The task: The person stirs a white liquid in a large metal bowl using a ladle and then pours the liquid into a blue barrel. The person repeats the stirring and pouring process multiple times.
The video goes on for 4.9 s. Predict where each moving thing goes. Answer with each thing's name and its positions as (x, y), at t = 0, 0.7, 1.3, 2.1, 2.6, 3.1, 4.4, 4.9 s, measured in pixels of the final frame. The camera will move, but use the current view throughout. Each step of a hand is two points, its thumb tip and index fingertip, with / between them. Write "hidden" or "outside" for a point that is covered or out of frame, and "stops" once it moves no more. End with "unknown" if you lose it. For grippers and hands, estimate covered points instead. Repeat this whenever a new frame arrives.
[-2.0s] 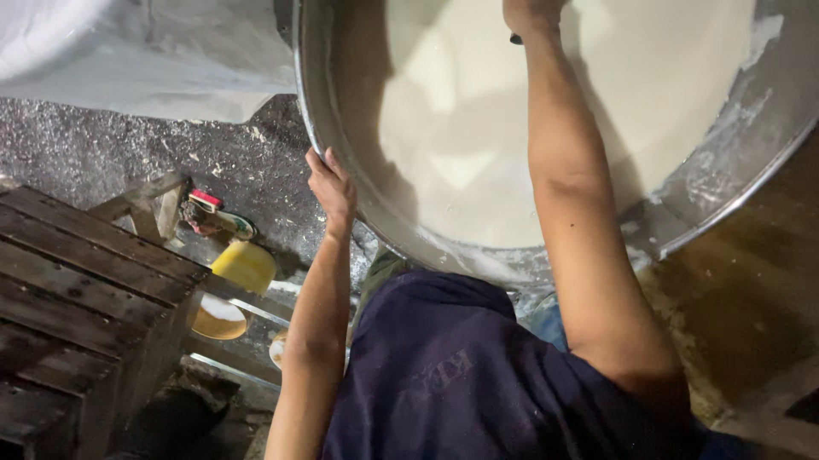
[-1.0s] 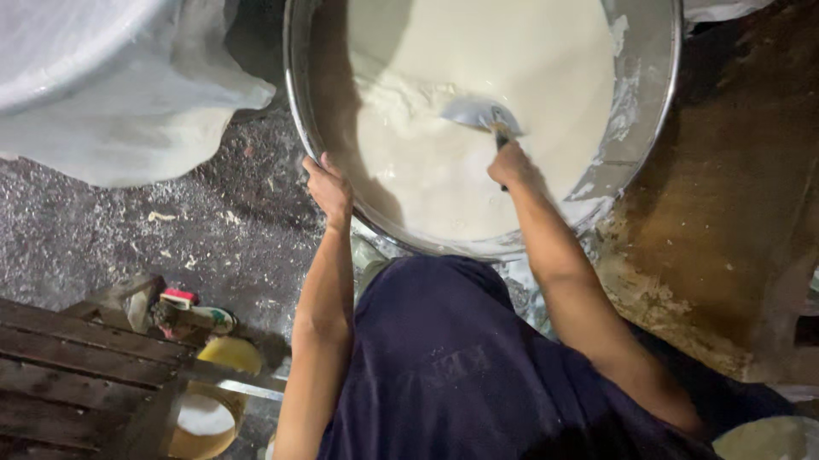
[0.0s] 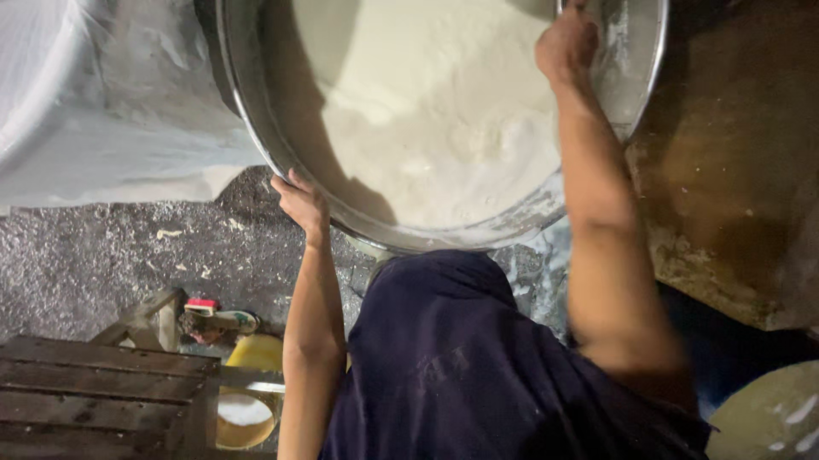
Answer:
large metal ladle: (548, 6) (424, 76) (376, 28) (406, 37) (322, 38) (385, 110) outside outside
left hand: (292, 168)/(283, 172) (295, 177)/(285, 179) (283, 169)/(276, 173) (283, 176)/(274, 179) (285, 181)/(275, 185) (303, 255)/(319, 243) (389, 334)/(384, 337) (489, 355)/(484, 337)
right hand: (556, 35)/(578, 2) (451, 136)/(465, 119) (427, 117)/(432, 111) (397, 9)/(400, 8) (346, 63)/(352, 58) (407, 128)/(415, 118) (793, 447)/(801, 446) outside

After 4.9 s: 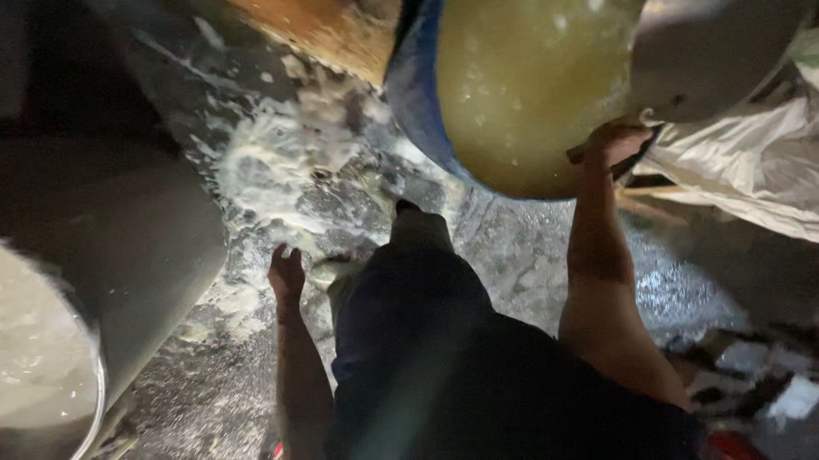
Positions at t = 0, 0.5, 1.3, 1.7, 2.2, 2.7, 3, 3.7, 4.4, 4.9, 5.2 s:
large metal ladle: (706, 57) (580, 68) outside (47, 107) outside outside outside (571, 25) (548, 132) (493, 122) (338, 121)
left hand: (297, 249)/(285, 243) (306, 267)/(289, 269) (205, 412)/(203, 416) (140, 419)/(123, 453) (77, 386)/(58, 404) (66, 383)/(62, 386) (46, 385)/(47, 382) (150, 341)/(132, 345) (245, 267)/(227, 262) (216, 316)/(196, 318) (142, 430)/(131, 435)
right hand: (623, 113)/(627, 117) (566, 144)/(558, 147) (446, 89)/(450, 90) (206, 148)/(210, 148) (79, 231)/(80, 228) (80, 200)/(84, 198) (72, 120)/(75, 115) (494, 103)/(496, 107) (533, 187)/(531, 190) (503, 207)/(500, 209) (404, 216)/(413, 218)

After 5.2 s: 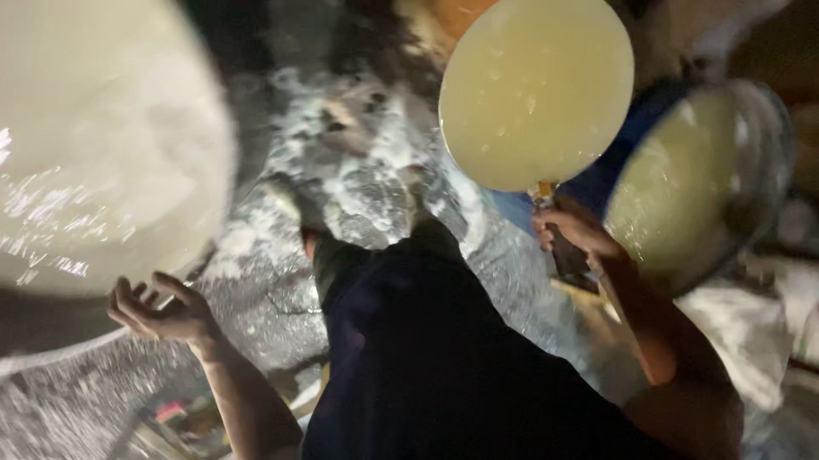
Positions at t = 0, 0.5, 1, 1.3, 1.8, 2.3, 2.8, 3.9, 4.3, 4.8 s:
large metal ladle: (536, 96) (178, 58) (81, 75) (119, 33) outside (749, 226) (608, 227) (458, 52) (124, 68) (81, 57)
left hand: (145, 275)/(121, 274) (117, 295)/(54, 323) (108, 279)/(55, 306) (107, 280)/(58, 304) (64, 317)/(18, 348) (235, 267)/(219, 277) (296, 214)/(277, 207) (88, 304)/(59, 311) (106, 304)/(57, 335) (122, 287)/(54, 304)
right hand: (532, 217)/(537, 223) (288, 147)/(289, 150) (166, 122)/(171, 120) (195, 96)/(199, 99) outside (657, 215)/(646, 228) (576, 258)/(570, 260) (503, 180)/(504, 180) (236, 134)/(239, 135) (172, 103)/(177, 105)

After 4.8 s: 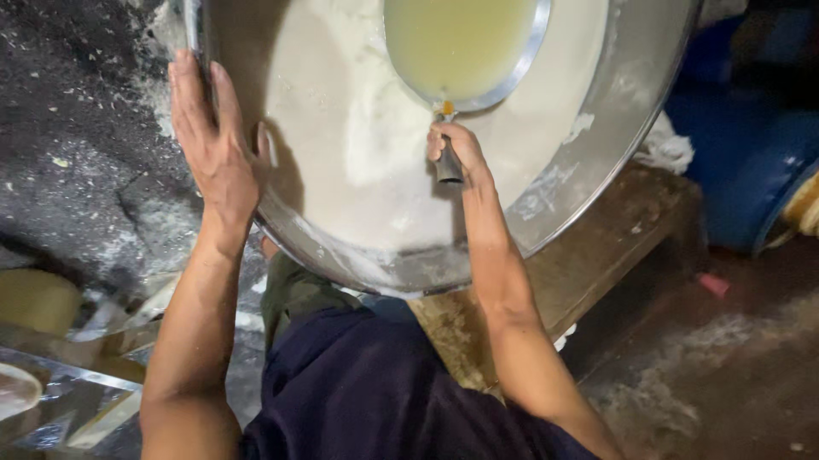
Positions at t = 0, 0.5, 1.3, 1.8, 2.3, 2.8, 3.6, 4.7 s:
large metal ladle: (463, 49) (475, 95) (642, 273) (585, 317) (548, 314) (551, 301) (566, 259) (524, 36)
left hand: (252, 135)/(214, 72) (252, 118)/(219, 52) (370, 252)/(372, 231) (380, 291)/(390, 266) (445, 377)/(472, 349) (450, 326)/(457, 318) (51, 110)/(72, 121) outside
right hand: (435, 123)/(437, 130) (454, 177)/(455, 186) (551, 285)/(546, 274) (530, 307)/(514, 302) (506, 308)/(487, 306) (502, 304)/(477, 293) (522, 283)/(505, 276) (449, 81)/(467, 88)

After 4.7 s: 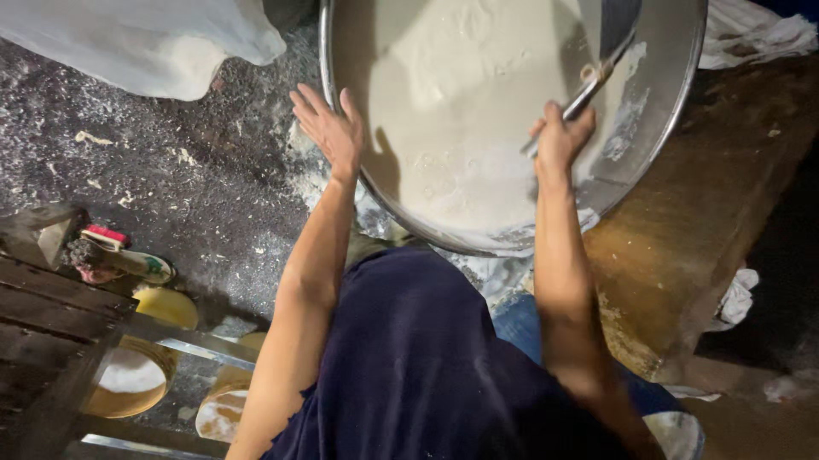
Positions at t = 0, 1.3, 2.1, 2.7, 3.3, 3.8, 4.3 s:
large metal ladle: (614, 38) (422, 6) (469, 141) (526, 195) (570, 218) (620, 193) (532, 183)
left hand: (345, 93)/(300, 87) (315, 91)/(288, 95) (305, 99)/(283, 104) (308, 90)/(287, 97) (313, 93)/(291, 97) (298, 98)/(278, 106) (301, 108)/(280, 115)
right hand: (549, 106)/(568, 105) (444, 65)/(463, 44) (476, 177)/(485, 169) (533, 238)/(537, 231) (602, 270)/(602, 257) (615, 189)/(621, 191) (555, 157)/(557, 160)

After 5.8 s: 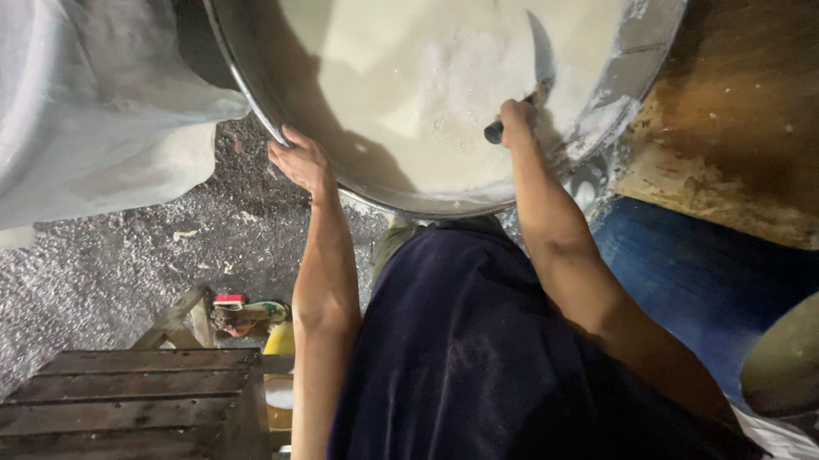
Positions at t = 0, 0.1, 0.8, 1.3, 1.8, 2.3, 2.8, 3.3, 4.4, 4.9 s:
large metal ladle: (540, 64) (529, 59) (423, 19) (365, 68) (373, 117) (442, 140) (521, 143) (585, 149) outside (596, 23)
left hand: (284, 126)/(274, 140) (283, 127)/(275, 141) (284, 127)/(281, 141) (280, 127)/(275, 138) (265, 138)/(247, 149) (271, 135)/(265, 143) (278, 140)/(261, 142) (283, 137)/(271, 141) (285, 139)/(280, 147) (281, 149)/(276, 160)
right hand: (506, 104)/(505, 105) (497, 103)/(497, 104) (428, 85)/(445, 76) (410, 118)/(414, 100) (429, 154)/(428, 142) (499, 174)/(500, 155) (579, 180)/(582, 162) (671, 195)/(678, 172) (668, 78)/(711, 51) (556, 95)/(560, 98)

